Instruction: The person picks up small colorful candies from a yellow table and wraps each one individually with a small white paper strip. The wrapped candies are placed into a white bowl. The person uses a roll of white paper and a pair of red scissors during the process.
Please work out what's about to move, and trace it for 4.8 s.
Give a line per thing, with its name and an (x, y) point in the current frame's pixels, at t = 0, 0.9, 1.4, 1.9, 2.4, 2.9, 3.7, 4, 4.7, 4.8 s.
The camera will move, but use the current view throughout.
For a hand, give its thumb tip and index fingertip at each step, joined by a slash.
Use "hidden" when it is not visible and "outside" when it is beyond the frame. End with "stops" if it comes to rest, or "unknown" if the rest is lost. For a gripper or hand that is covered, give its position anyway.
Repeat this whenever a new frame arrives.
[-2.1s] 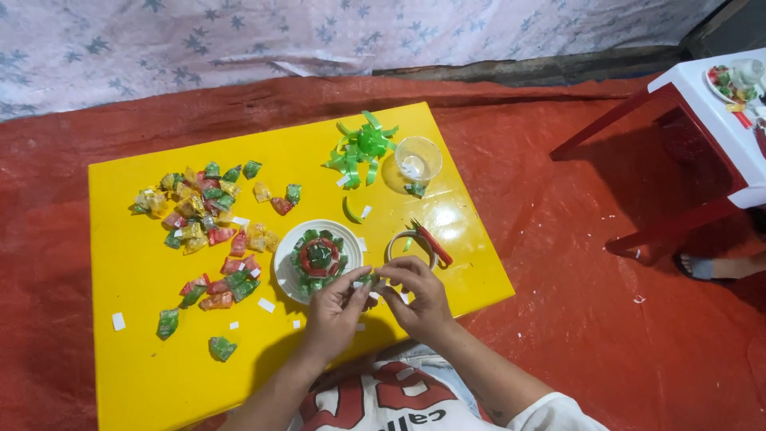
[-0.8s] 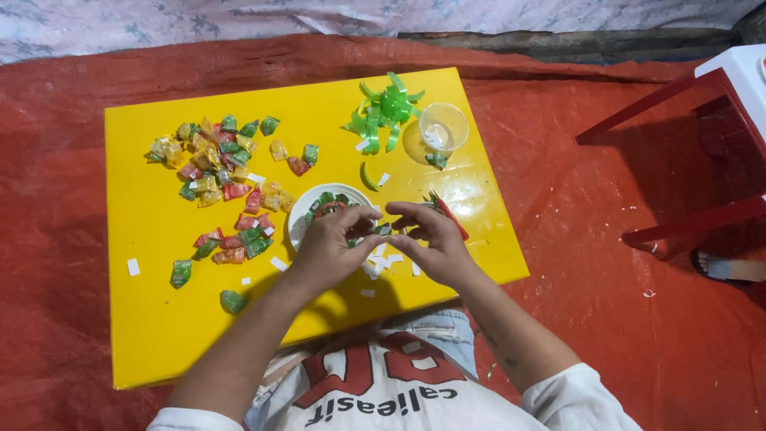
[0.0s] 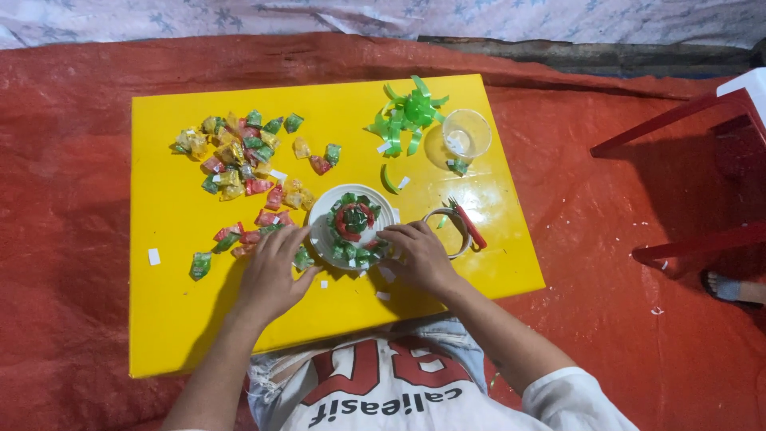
left hand: (313, 269)/(311, 229) (350, 273)/(337, 199) (360, 261)/(346, 200) (362, 258)/(344, 198) (365, 259)/(346, 199) (352, 267)/(341, 191) (356, 258)/(347, 190) (353, 259)/(348, 191) (363, 257)/(344, 194) (369, 256)/(341, 197)
right hand: (382, 256)/(379, 234) (386, 244)/(376, 237) (386, 235)/(375, 223) (377, 245)/(386, 221) (375, 242)/(378, 219) (374, 241)/(378, 217) (380, 251)/(380, 218) (377, 257)/(384, 208) (383, 253)/(391, 206) (387, 244)/(398, 208)

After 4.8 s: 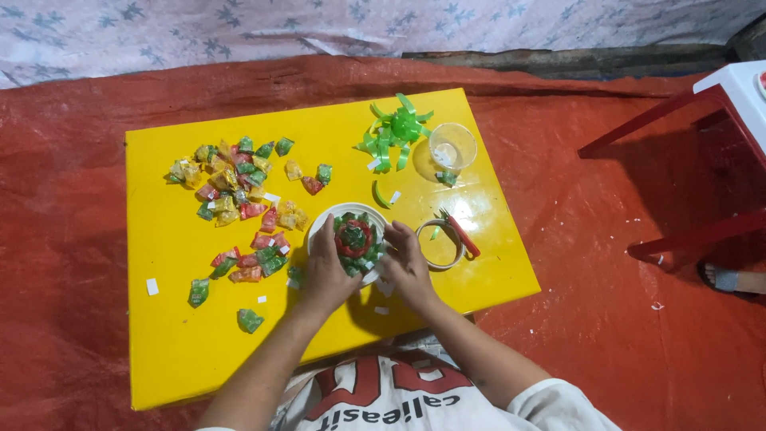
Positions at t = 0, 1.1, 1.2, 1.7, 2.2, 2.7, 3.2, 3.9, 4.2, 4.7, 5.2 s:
left hand: (366, 272)/(334, 215) (345, 229)/(340, 206) (346, 229)/(341, 212) (345, 223)/(351, 224) (344, 223)/(344, 213) (276, 238)/(275, 231) (355, 228)/(346, 209) (350, 219)/(344, 207) (340, 226)/(335, 213) (340, 225)/(332, 209) (325, 227)/(326, 211)
right hand: (382, 259)/(390, 223) (404, 224)/(388, 208) (402, 221)/(382, 208) (397, 218)/(372, 212) (416, 210)/(385, 197) (413, 242)/(412, 223) (407, 231)/(392, 212) (405, 225)/(384, 210) (380, 210)/(362, 200) (366, 227)/(360, 208) (371, 218)/(359, 204)

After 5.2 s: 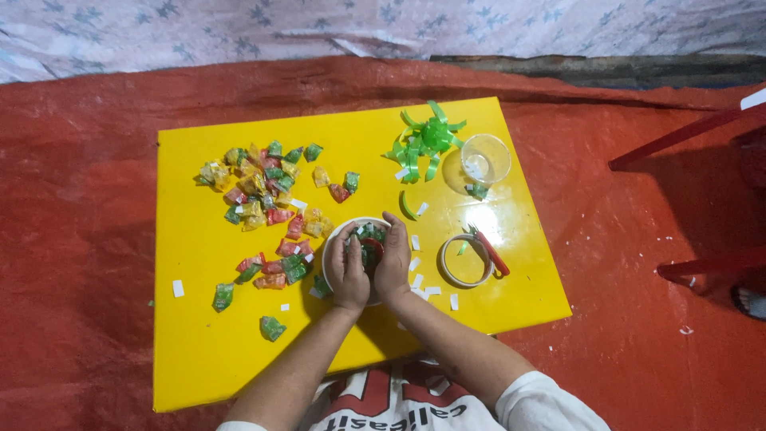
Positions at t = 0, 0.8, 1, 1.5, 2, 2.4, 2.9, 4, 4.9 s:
green wrapped candy: (248, 274) (248, 274) (248, 274) (248, 274) (248, 274) (248, 274) (253, 274) (254, 291) (278, 275)
left hand: (351, 239)/(352, 222) (346, 238)/(345, 217) (360, 231)/(361, 216) (367, 241)/(373, 229) (369, 239)/(366, 220) (326, 243)/(327, 212) (259, 280)/(254, 267) (264, 288)/(256, 279) (284, 290)/(277, 260)
right hand: (398, 231)/(385, 215) (414, 228)/(393, 210) (400, 233)/(385, 213) (399, 241)/(385, 222) (405, 243)/(394, 215) (426, 240)/(417, 209) (435, 287)/(446, 257) (427, 283)/(434, 259) (300, 283)/(294, 261)

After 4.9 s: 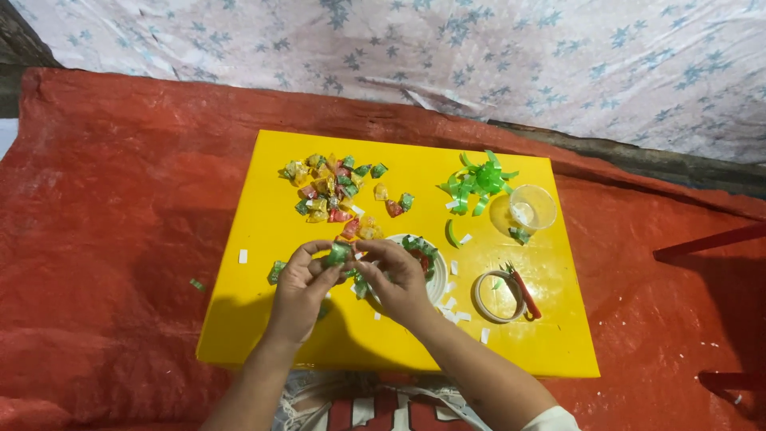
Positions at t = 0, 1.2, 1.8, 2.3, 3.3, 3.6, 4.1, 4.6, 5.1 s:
white bowl with green and red candy arrangement: (414, 266) (414, 266) (414, 266) (414, 266) (414, 266) (414, 266) (414, 272) (409, 273) (418, 281)
green wrapped candy: (339, 254) (371, 287) (387, 294) (397, 293) (411, 282) (423, 280) (474, 269) (458, 265) (462, 262)
left hand: (339, 269)/(338, 244) (338, 314)/(327, 276) (385, 307)/(389, 283) (406, 304)/(406, 288) (406, 290)/(406, 284) (415, 289)/(421, 283) (415, 306)/(397, 242) (400, 304)/(402, 229) (430, 310)/(395, 250)
right hand: (355, 264)/(355, 245) (384, 293)/(385, 283) (410, 305)/(419, 287) (417, 293)/(418, 270) (431, 285)/(426, 274) (426, 288)/(420, 281) (479, 272)/(475, 264) (466, 266)/(465, 259) (472, 260)/(470, 252)

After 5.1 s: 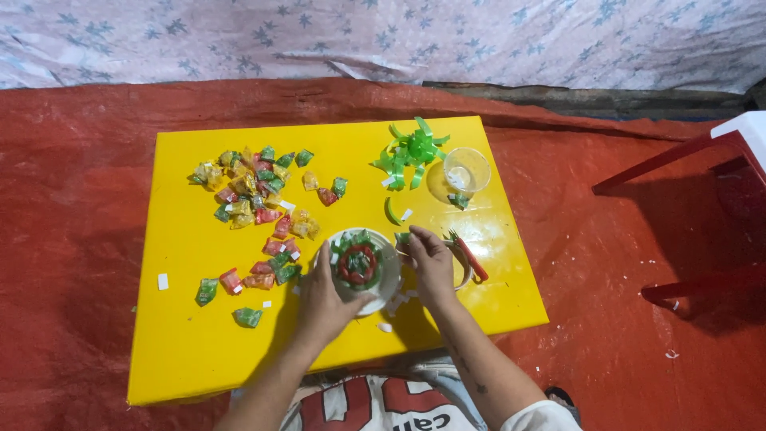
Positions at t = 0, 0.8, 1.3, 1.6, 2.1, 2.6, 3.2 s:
green wrapped candy: (402, 241) (379, 240) (378, 244) (376, 245) (378, 243) (372, 245) (369, 245)
left hand: (374, 298)/(329, 242) (352, 248)/(340, 230) (347, 243)/(345, 233) (346, 245)/(350, 237) (345, 246)/(345, 237) (348, 249)/(351, 239) (348, 250)/(350, 241)
right hand: (412, 237)/(410, 228) (398, 241)/(389, 235) (394, 246)/(383, 242) (395, 247)/(386, 243) (392, 241)/(383, 238) (386, 245)/(377, 243) (381, 244)/(372, 244)

